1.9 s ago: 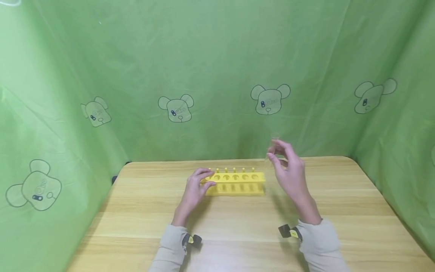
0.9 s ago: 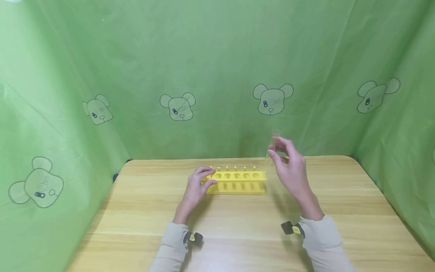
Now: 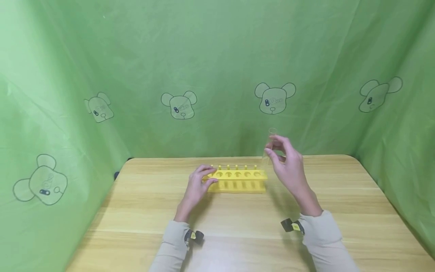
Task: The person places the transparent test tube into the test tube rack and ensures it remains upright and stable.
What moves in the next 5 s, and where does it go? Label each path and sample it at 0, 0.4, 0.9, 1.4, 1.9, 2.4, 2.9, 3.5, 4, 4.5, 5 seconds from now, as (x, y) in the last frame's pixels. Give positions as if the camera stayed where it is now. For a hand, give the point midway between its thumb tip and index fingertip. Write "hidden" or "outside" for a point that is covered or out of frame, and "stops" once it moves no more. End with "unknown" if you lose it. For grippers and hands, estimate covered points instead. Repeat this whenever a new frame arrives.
transparent test tube: (268, 150) (265, 149) (263, 150) (261, 150) (259, 150) (257, 150) (254, 150) (252, 150) (251, 151) (248, 151) (247, 150)
right hand: (278, 143) (275, 144) (273, 144) (271, 144) (269, 144) (267, 144) (265, 145) (262, 145) (260, 145) stops

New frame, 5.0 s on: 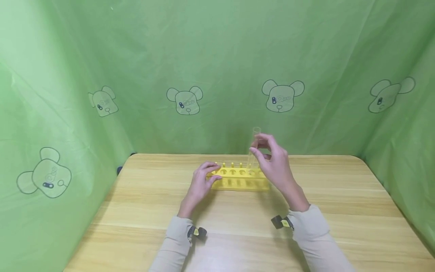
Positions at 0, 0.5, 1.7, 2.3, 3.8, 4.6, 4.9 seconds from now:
transparent test tube: (253, 149) (250, 149) (246, 150) (245, 151) (244, 154) stops
right hand: (263, 143) (260, 143) (256, 144) (255, 146) (253, 148) stops

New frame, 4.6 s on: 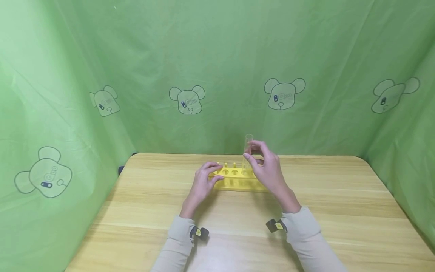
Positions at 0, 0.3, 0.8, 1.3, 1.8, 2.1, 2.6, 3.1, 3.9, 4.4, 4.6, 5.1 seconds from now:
transparent test tube: (247, 156) (247, 156) (246, 157) (246, 158) (245, 159) (245, 160) (245, 161) (245, 162) (244, 163) stops
right hand: (257, 150) (257, 151) (256, 152) (256, 153) (255, 154) (256, 155) (255, 155) (255, 156) (254, 158) stops

